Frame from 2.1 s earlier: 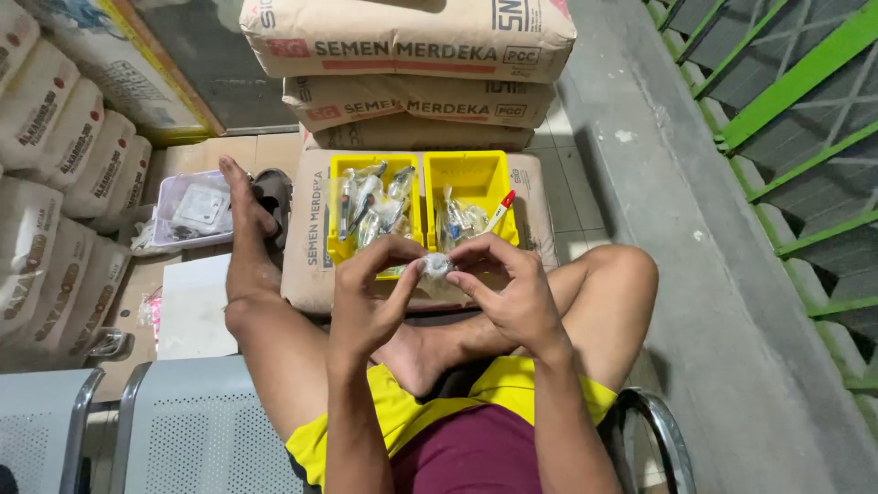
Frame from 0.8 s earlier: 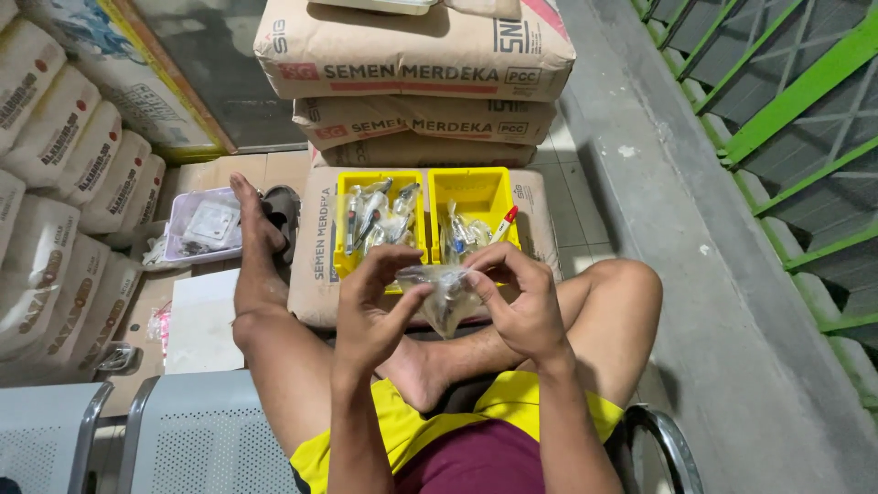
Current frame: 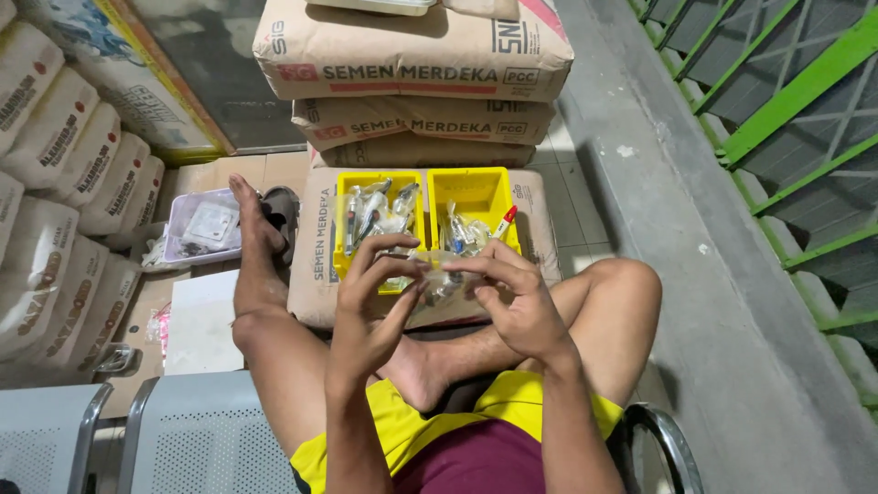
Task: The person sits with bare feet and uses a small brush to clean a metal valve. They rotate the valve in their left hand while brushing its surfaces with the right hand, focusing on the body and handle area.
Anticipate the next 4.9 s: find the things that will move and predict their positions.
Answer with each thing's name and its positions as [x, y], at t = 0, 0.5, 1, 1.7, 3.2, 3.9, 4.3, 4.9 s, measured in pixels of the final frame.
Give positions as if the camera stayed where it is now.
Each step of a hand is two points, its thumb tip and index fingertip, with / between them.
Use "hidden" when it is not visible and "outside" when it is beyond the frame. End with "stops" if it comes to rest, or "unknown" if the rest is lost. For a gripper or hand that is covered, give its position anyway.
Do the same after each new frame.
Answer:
metal valve with black handle: [439, 285] [429, 298] [469, 271] [412, 253] [454, 254] [489, 236] [434, 259] [400, 252]
clear plastic bag: [436, 281] [432, 292] [452, 256] [432, 238] [438, 257] [381, 220] [374, 212] [374, 212]
left hand: [427, 282]/[426, 279] [408, 278]/[406, 279] [413, 297]/[403, 249] [408, 264]/[383, 256] [420, 263]/[413, 248] [407, 262]/[401, 264] [448, 274]/[444, 254] [412, 263]/[405, 246]
right hand: [472, 283]/[443, 269] [461, 293]/[456, 284] [481, 272]/[500, 281] [476, 268]/[487, 224] [480, 261]/[476, 255] [513, 242]/[505, 245] [452, 271]/[453, 258] [486, 237]/[507, 207]

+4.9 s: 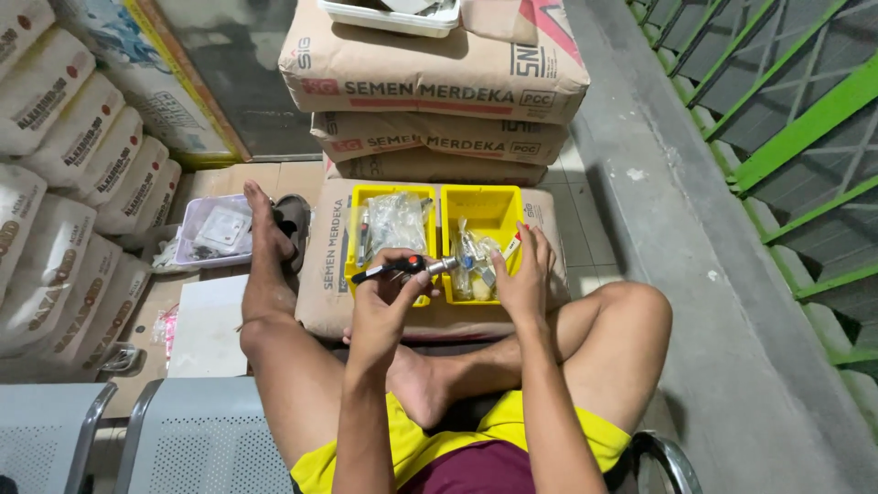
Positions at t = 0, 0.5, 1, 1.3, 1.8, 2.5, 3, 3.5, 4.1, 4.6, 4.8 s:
metal valve with black handle: [413, 266] [402, 256] [400, 249] [404, 253] [400, 251] [405, 252] [409, 265] [415, 265] [415, 270] [423, 277] [422, 277]
paintbrush with red-tipped handle: [510, 248] [508, 256] [559, 255] [509, 272] [500, 271] [502, 280] [517, 279] [523, 276] [533, 283] [543, 288] [544, 287]
left hand: [424, 278]/[418, 260] [411, 270]/[402, 243] [408, 268]/[401, 237] [407, 272]/[398, 240] [408, 272]/[399, 237] [411, 272]/[401, 238] [419, 276]/[405, 244] [426, 281]/[402, 249] [429, 286]/[402, 254] [429, 295]/[415, 266] [427, 296]/[413, 269]
right hand: [496, 254]/[518, 225] [499, 265]/[521, 228] [599, 267]/[580, 259] [524, 272]/[511, 273] [536, 290]/[518, 280] [533, 299]/[512, 286] [559, 289]/[544, 281] [554, 276]/[549, 279] [584, 288]/[566, 286] [584, 303]/[579, 294] [589, 304]/[584, 298]

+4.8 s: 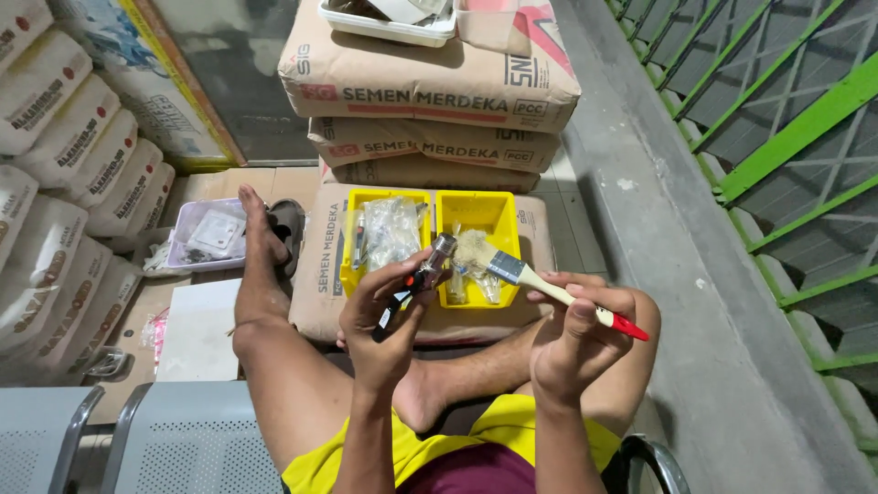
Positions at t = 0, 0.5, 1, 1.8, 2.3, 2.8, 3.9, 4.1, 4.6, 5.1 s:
metal valve with black handle: [423, 276] [431, 279] [423, 275] [436, 266] [438, 265] [438, 274] [420, 283] [424, 279] [431, 279] [428, 289]
paintbrush with red-tipped handle: [542, 284] [537, 289] [542, 288] [542, 284] [543, 286] [545, 287] [531, 291] stops
left hand: [427, 295]/[413, 268] [435, 303]/[420, 274] [427, 295]/[411, 268] [459, 303]/[426, 252] [420, 300]/[427, 268] [400, 299]/[422, 274] [430, 295]/[426, 257] [426, 292]/[429, 255] [432, 294]/[436, 249] [444, 304]/[445, 255]
right hand: [584, 302]/[579, 297] [569, 303]/[567, 297] [585, 304]/[576, 298] [587, 300]/[581, 295] [587, 303]/[581, 298] [591, 302]/[580, 295] [577, 300]/[563, 295] stops

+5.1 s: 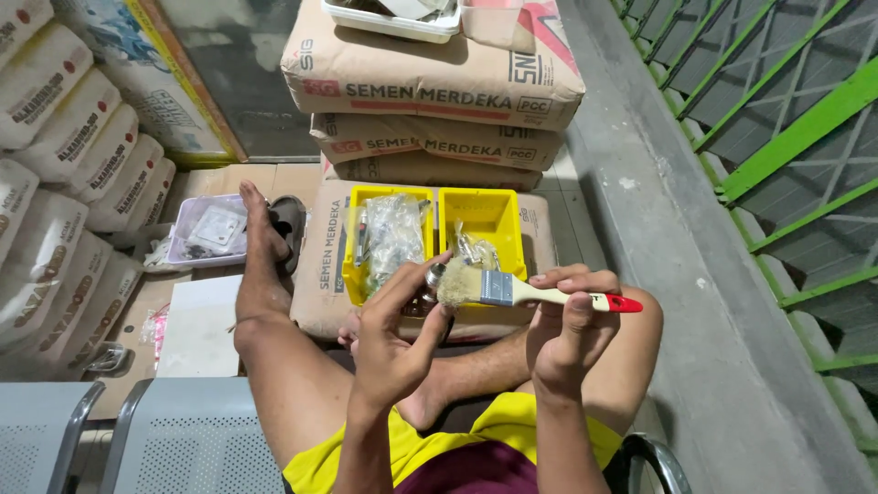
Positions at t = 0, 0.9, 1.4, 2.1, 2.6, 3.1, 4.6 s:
metal valve with black handle: [432, 285] [432, 280] [438, 274] [435, 260] [440, 258] [443, 258] [436, 287]
left hand: [448, 301]/[450, 252] [427, 285]/[427, 264] [435, 279]/[443, 251] [435, 284]/[432, 230] [443, 289]/[436, 233] [437, 284]/[438, 238] [452, 313]/[463, 248]
right hand: [580, 295]/[565, 289] [580, 274]/[557, 280] [579, 277]/[562, 282] [568, 284]/[553, 288] [576, 282]/[559, 285] stops

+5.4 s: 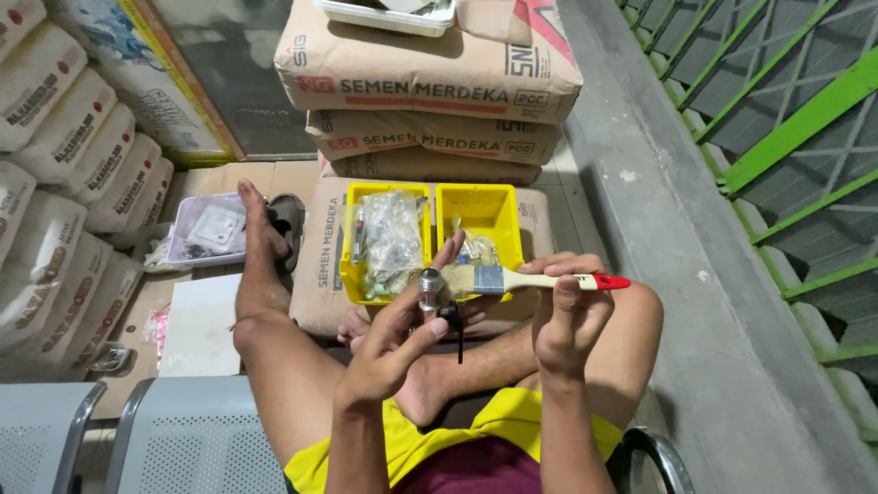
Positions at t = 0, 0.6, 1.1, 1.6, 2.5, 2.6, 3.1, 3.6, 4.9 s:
metal valve with black handle: [436, 295] [434, 272] [424, 268] [411, 270] [414, 274] [420, 275] [416, 276] [417, 278] [407, 279]
paintbrush with red-tipped handle: [528, 280] [521, 278] [523, 289] [511, 298] [498, 301] [501, 309] [506, 290] [507, 299] [502, 286]
left hand: [447, 321]/[451, 244] [439, 295]/[438, 237] [427, 295]/[434, 229] [415, 289]/[425, 221] [399, 263]/[442, 243] [405, 265]/[450, 247] [404, 268]/[447, 242] [403, 267]/[446, 240] [392, 267]/[421, 244]
right hand: [566, 277]/[551, 276] [554, 278]/[542, 281] [566, 279]/[548, 289] [545, 289]/[531, 295] [521, 307]/[504, 307] [528, 304]/[512, 307] [544, 293]/[524, 293] [543, 293]/[528, 297] [543, 293]/[529, 289]

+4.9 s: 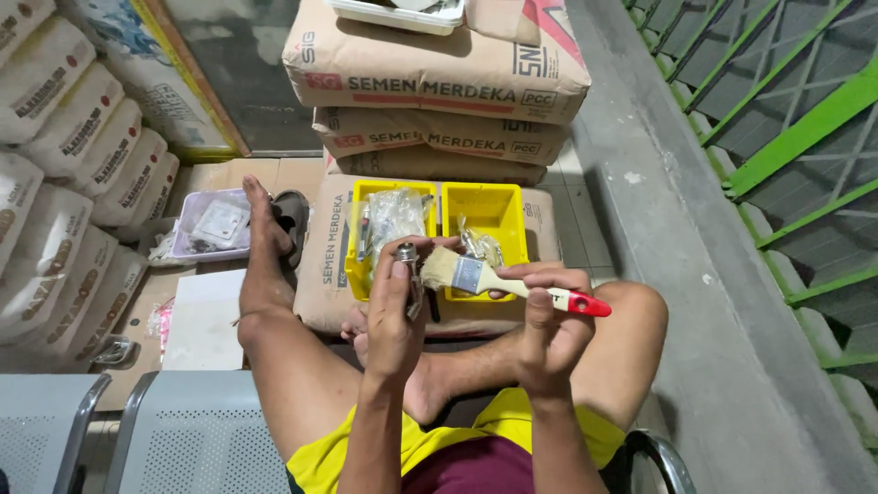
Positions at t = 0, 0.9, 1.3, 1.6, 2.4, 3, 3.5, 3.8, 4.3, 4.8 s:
metal valve with black handle: [412, 276] [413, 274] [420, 273] [408, 269] [431, 264] [441, 261] [449, 262] [448, 262] [451, 264] [436, 251]
paintbrush with red-tipped handle: [508, 284] [504, 289] [516, 283] [502, 295] [500, 305] [527, 273] [538, 278] [534, 283] [521, 287] [500, 305]
left hand: [396, 264]/[426, 241] [400, 262]/[429, 238] [403, 266]/[430, 239] [394, 263]/[419, 233] [418, 265]/[450, 242] [430, 265]/[432, 241] [441, 275]/[437, 245] [435, 273]/[435, 243] [449, 278]/[444, 249] [436, 272]/[427, 242]
right hand: [549, 292]/[534, 288] [535, 291]/[526, 292] [563, 279]/[541, 287] [534, 279]/[506, 297] [532, 292]/[506, 310] [559, 275]/[529, 277] [591, 269]/[548, 280] [575, 268]/[542, 287] [561, 304]/[537, 305] [498, 288]/[493, 306]

